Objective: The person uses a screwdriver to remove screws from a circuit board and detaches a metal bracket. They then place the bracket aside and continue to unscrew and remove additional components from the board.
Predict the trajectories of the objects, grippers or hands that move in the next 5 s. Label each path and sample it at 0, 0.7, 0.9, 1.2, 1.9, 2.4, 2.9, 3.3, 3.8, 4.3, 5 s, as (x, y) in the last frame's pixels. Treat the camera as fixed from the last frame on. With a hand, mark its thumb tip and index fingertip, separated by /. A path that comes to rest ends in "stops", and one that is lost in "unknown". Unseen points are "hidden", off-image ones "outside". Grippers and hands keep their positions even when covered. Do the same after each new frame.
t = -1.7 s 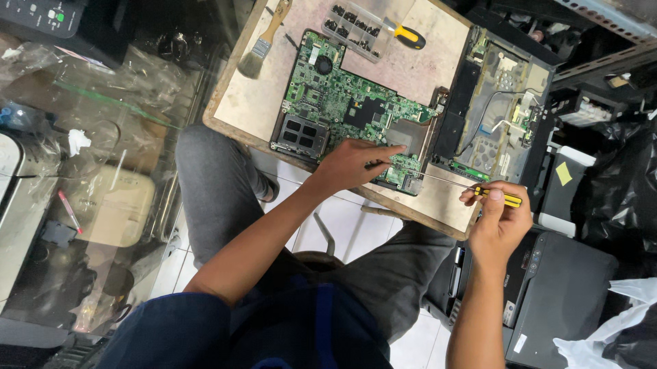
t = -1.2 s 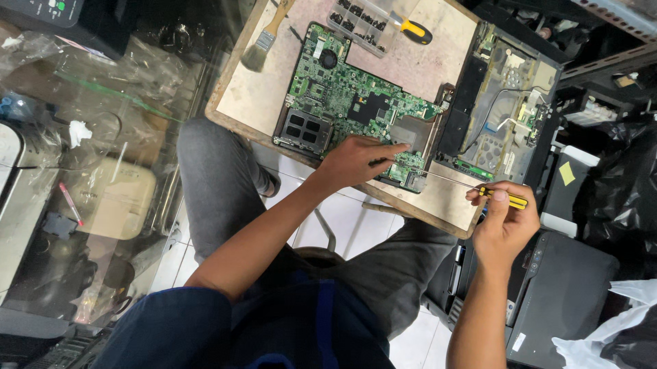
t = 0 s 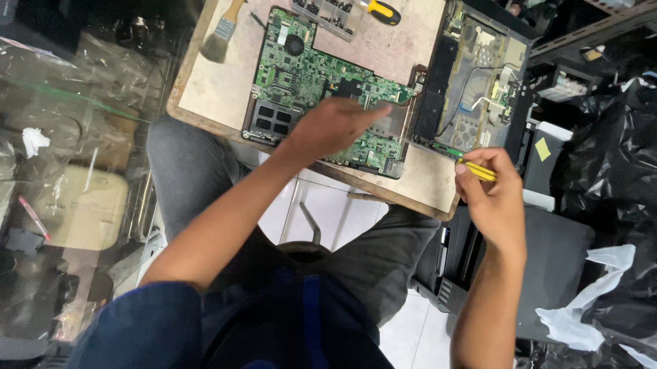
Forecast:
long screwdriver with yellow black-striped handle: (467, 165) (474, 119) (481, 110) (479, 92) (473, 82) (469, 68) (457, 76) (445, 79) (468, 75) (484, 82) (490, 96)
left hand: (366, 118)/(394, 107) (374, 90)/(395, 78) (373, 80)/(392, 52) (353, 103)/(354, 91) (354, 103)/(354, 93) (358, 98)/(358, 92) (358, 109)/(359, 96) (354, 106)/(352, 102) (353, 118)/(354, 106) (360, 85)/(358, 79) (381, 91)/(383, 87)
right hand: (461, 165)/(467, 157) (482, 105)/(482, 123) (490, 96)/(490, 112) (486, 78)/(488, 93) (474, 71)/(471, 78) (468, 60)/(469, 65) (458, 68)/(458, 74) (444, 76)/(444, 77) (464, 67)/(469, 75) (487, 72)/(492, 80) (493, 89)/(496, 97)

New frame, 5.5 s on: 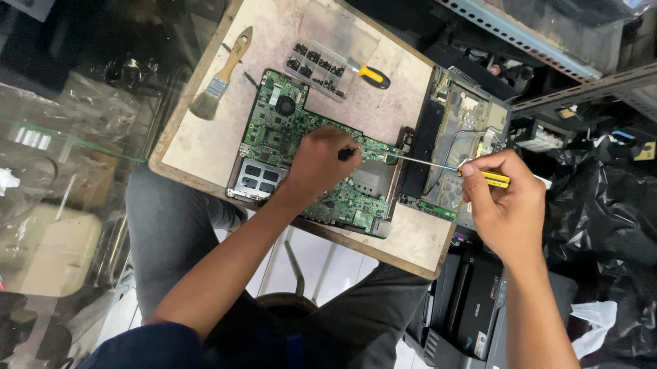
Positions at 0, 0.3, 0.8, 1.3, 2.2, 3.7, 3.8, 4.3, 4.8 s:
long screwdriver with yellow black-striped handle: (468, 172) (465, 171) (453, 168) (441, 172) (456, 171) (468, 172) (465, 177) (459, 194) (446, 212)
left hand: (355, 147)/(355, 149) (354, 147)/(352, 151) (347, 149)/(343, 156) (333, 151)/(331, 159) (354, 149)/(355, 146) (337, 166)/(346, 153) (334, 167)/(341, 153) (323, 187)/(343, 149) (324, 211)/(342, 149)
right hand: (467, 167)/(472, 175) (464, 165)/(468, 174) (454, 162)/(457, 171) (443, 165)/(447, 171) (461, 161)/(464, 174) (468, 163)/(476, 172) (466, 168)/(475, 178) (461, 185)/(466, 195) (446, 206)/(451, 214)

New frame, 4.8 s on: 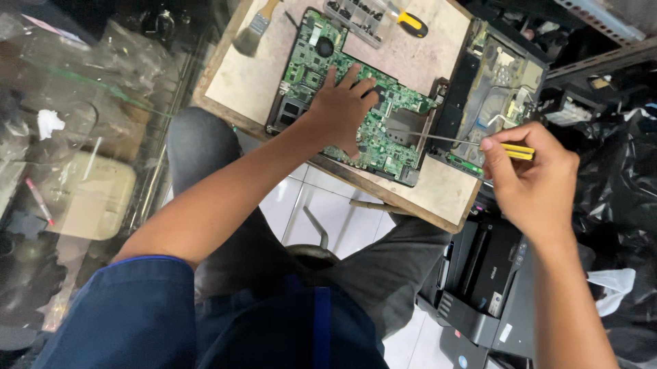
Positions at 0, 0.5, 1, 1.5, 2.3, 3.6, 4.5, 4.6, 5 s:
long screwdriver with yellow black-striped handle: (487, 146) (466, 163) (457, 167) (453, 168) (449, 165) (415, 162) (427, 154) (418, 149) (418, 148)
left hand: (354, 160)/(375, 99) (357, 163)/(381, 97) (356, 149)/(379, 104) (354, 152)/(379, 105) (354, 151)/(380, 103) (355, 154)/(380, 100) (414, 162)/(397, 170) (407, 162)/(395, 161) (397, 159)/(397, 163)
right hand: (488, 139)/(491, 147) (464, 158)/(470, 165) (454, 163)/(459, 167) (449, 165)/(455, 169) (446, 161)/(451, 166) (412, 172)/(420, 154) (420, 156)/(417, 150) (415, 144)/(428, 152) (403, 153)/(431, 157)

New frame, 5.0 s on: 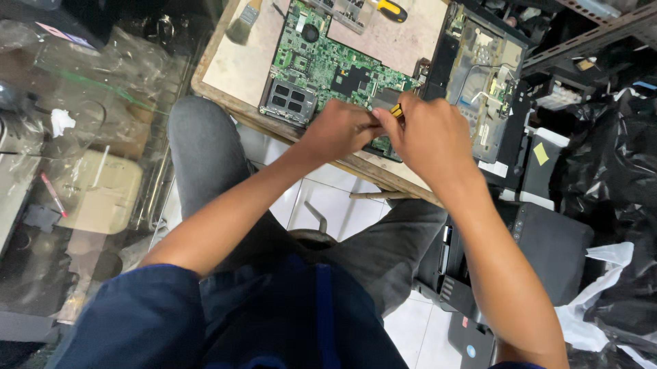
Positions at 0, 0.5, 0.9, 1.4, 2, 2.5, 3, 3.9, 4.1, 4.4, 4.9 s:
long screwdriver with yellow black-striped handle: (395, 112) (397, 126) (392, 131) (407, 124) (391, 116) (395, 110) stops
left hand: (381, 130)/(381, 133) (394, 141)/(388, 130) (387, 138)/(389, 137) (390, 130)/(396, 136) (392, 133)/(364, 138) (381, 124)/(379, 133) (386, 125)/(388, 130) (377, 126)/(375, 137) (384, 132)/(383, 135) (379, 129)/(379, 135) (387, 128)/(385, 133)
right hand: (381, 116)/(409, 120) (403, 122)/(413, 116) (395, 119)/(410, 122) (401, 134)/(404, 110) (392, 109)/(410, 118) (385, 115)/(394, 103) (399, 118)/(397, 109) (384, 124)/(387, 96) (395, 106)/(407, 114) (394, 118)/(400, 117) (394, 110)/(410, 118)

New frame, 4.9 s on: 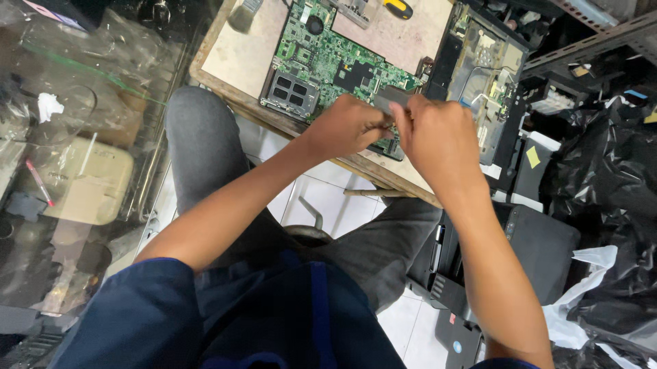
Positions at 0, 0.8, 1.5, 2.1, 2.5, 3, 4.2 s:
long screwdriver with yellow black-striped handle: (400, 116) (399, 115) (399, 117) (407, 119) (392, 113) (404, 108) (496, 156)
left hand: (388, 129)/(386, 134) (385, 127)/(376, 133) (386, 124)/(378, 142) (388, 136)/(388, 133) (383, 129)/(374, 135) (391, 123)/(388, 134) (350, 134)/(344, 142)
right hand: (398, 111)/(413, 120) (387, 114)/(414, 121) (399, 125)/(403, 119) (400, 122)/(415, 121) (393, 123)/(400, 118) (405, 115)/(402, 108) (499, 151)/(497, 157)

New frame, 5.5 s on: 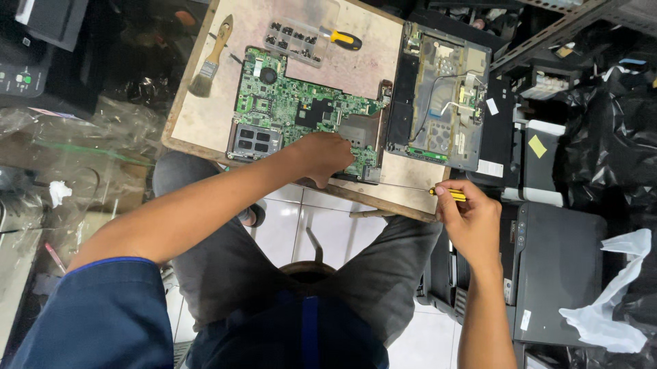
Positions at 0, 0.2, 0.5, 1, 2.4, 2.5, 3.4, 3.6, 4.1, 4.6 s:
long screwdriver with yellow black-striped handle: (435, 192) (437, 192) (443, 186) (367, 118) (362, 98) (371, 100) (425, 156) (427, 155) (425, 162) (429, 165)
left hand: (322, 178)/(330, 166) (326, 177)/(329, 165) (312, 142)/(312, 135) (327, 114)/(325, 108) (312, 79)/(313, 79) (298, 72)/(301, 67) (290, 140)/(286, 109) (293, 143)/(290, 114) (288, 148)/(283, 120) (287, 150)/(283, 127)
right hand: (441, 191)/(437, 187) (442, 190)/(438, 187) (440, 181)/(441, 176) (346, 116)/(347, 105) (331, 86)/(326, 89) (345, 80)/(330, 83) (439, 140)/(431, 155) (442, 141)/(434, 153) (440, 148)/(434, 159) (442, 148)/(435, 163)

